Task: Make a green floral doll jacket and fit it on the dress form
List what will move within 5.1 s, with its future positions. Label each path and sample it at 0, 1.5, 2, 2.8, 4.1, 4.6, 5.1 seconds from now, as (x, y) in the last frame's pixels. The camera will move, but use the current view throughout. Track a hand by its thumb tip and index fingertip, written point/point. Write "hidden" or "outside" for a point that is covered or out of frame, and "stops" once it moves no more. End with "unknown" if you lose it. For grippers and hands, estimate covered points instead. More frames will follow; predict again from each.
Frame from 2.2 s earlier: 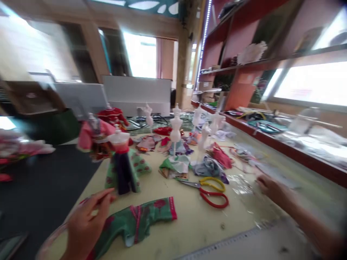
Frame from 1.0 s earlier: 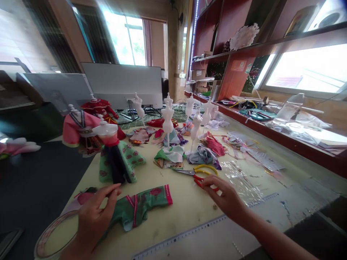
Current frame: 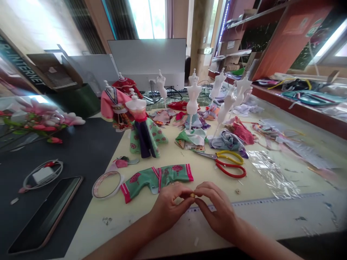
red and yellow handled scissors: (222, 161) (222, 161) (222, 161) (222, 161) (222, 161) (219, 161) (209, 160)
roll of white double-sided tape: (106, 185) (106, 185) (106, 185) (105, 184) (169, 164) (166, 159) (158, 162)
small gold ornament: (192, 195) (178, 184) (183, 194) stops
left hand: (194, 198)/(194, 196) (179, 185)/(179, 186) (183, 193)/(182, 194) (115, 183)/(117, 185) (174, 168)/(172, 169) (169, 161)/(170, 161) (156, 154)/(155, 166)
right hand: (199, 199)/(193, 194) (199, 195)/(195, 194) (198, 196)/(193, 195) (196, 203)/(192, 198) (214, 167)/(211, 165) (233, 166)/(222, 157) unknown

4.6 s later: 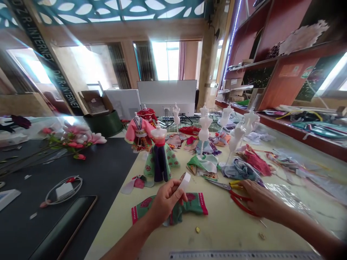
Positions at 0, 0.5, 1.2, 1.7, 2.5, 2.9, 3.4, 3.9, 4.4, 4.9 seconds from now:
red and yellow handled scissors: (236, 192) (225, 190) (203, 184) (201, 189) (200, 191) (200, 189) (199, 198) (197, 201) stops
roll of white double-sided tape: (183, 184) (176, 187) (181, 183) (182, 185) (181, 186) (171, 178) (156, 171) (155, 170) (158, 170) (158, 171)
left hand: (186, 187)/(186, 187) (174, 178)/(171, 191) (172, 180)/(169, 178) (184, 187)/(187, 189) (184, 188)/(186, 185) (176, 181)/(177, 179) (161, 175)/(162, 171) (160, 172)/(162, 170) (163, 173)/(165, 172) (163, 173)/(165, 172)

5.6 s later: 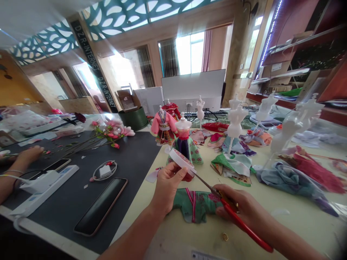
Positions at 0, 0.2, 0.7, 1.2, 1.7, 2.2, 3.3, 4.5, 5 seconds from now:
red and yellow handled scissors: (228, 205) (228, 205) (229, 206) (227, 206) (232, 208) (232, 208) (231, 215) hidden hidden
roll of white double-sided tape: (182, 163) (182, 163) (182, 163) (181, 163) (183, 165) (181, 165) (183, 174) (185, 181) (184, 179)
left hand: (188, 168)/(190, 165) (188, 168)/(190, 165) (188, 167)/(189, 164) (187, 167)/(188, 165) (187, 166)/(188, 166) (183, 167)/(186, 168) (185, 179)/(187, 180) (187, 188)/(188, 189) (186, 186)/(188, 186)
right hand: (216, 208)/(212, 195) (217, 207)/(213, 195) (217, 208)/(214, 198) (217, 221)/(212, 192) (221, 221)/(213, 194) (226, 223)/(213, 199) (224, 231)/(218, 216) unknown

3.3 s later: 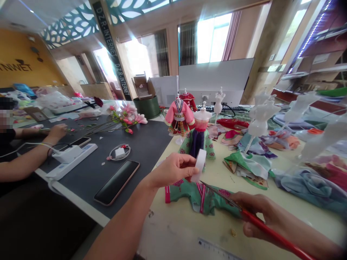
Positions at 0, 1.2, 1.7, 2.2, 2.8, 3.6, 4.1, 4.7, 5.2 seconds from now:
red and yellow handled scissors: (247, 214) hidden hidden (244, 214) (250, 204) (258, 198) (257, 196) (260, 196) (250, 200)
roll of white double-sided tape: (199, 165) (201, 172) (201, 170) (182, 157) (159, 164) stops
small gold ornament: (233, 233) (233, 233) (233, 233) (233, 233) (233, 233) (234, 231) (227, 208) (218, 183) (207, 168)
left hand: (201, 170)/(202, 172) (201, 179)/(202, 181) (202, 177)/(202, 178) (183, 164)/(181, 168) (160, 169)/(158, 176) (235, 233)/(234, 234) (234, 233)/(239, 237) (223, 181)/(217, 178) (210, 166)/(204, 165)

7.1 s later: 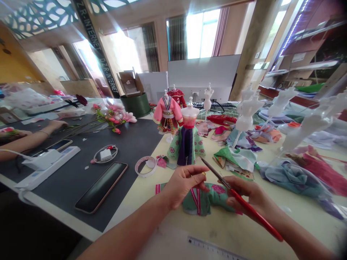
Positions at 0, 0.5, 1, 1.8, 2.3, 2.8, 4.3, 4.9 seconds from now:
red and yellow handled scissors: (236, 196) (241, 196) (238, 198) (238, 199) (238, 200) (238, 199) (243, 187) (250, 189)
small gold ornament: hidden (199, 172) (195, 166) (195, 166) (196, 167) (196, 167) hidden hidden
left hand: (207, 174)/(208, 170) (204, 172)/(201, 169) (201, 168)/(196, 166) (200, 169)/(197, 167) (200, 170)/(197, 167) (200, 170)/(198, 166) (194, 168)/(194, 167) (211, 186)/(208, 186)
right hand: (224, 199)/(219, 189) (229, 200)/(223, 191) (227, 202)/(221, 194) (227, 205)/(221, 195) (227, 206)/(220, 195) (225, 204)/(221, 192) (236, 184)/(235, 175) (251, 190)/(238, 175)

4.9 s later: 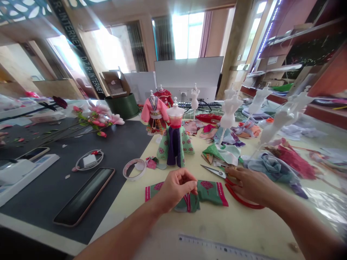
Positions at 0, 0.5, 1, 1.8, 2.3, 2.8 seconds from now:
left hand: (198, 183)/(195, 183) (204, 186)/(204, 173) (204, 181)/(200, 165) (202, 186)/(197, 164) stops
right hand: (235, 182)/(224, 169) (210, 185)/(207, 181) (201, 190)/(198, 187) (204, 186)/(202, 188) (204, 186)/(204, 192) (204, 187)/(203, 191)

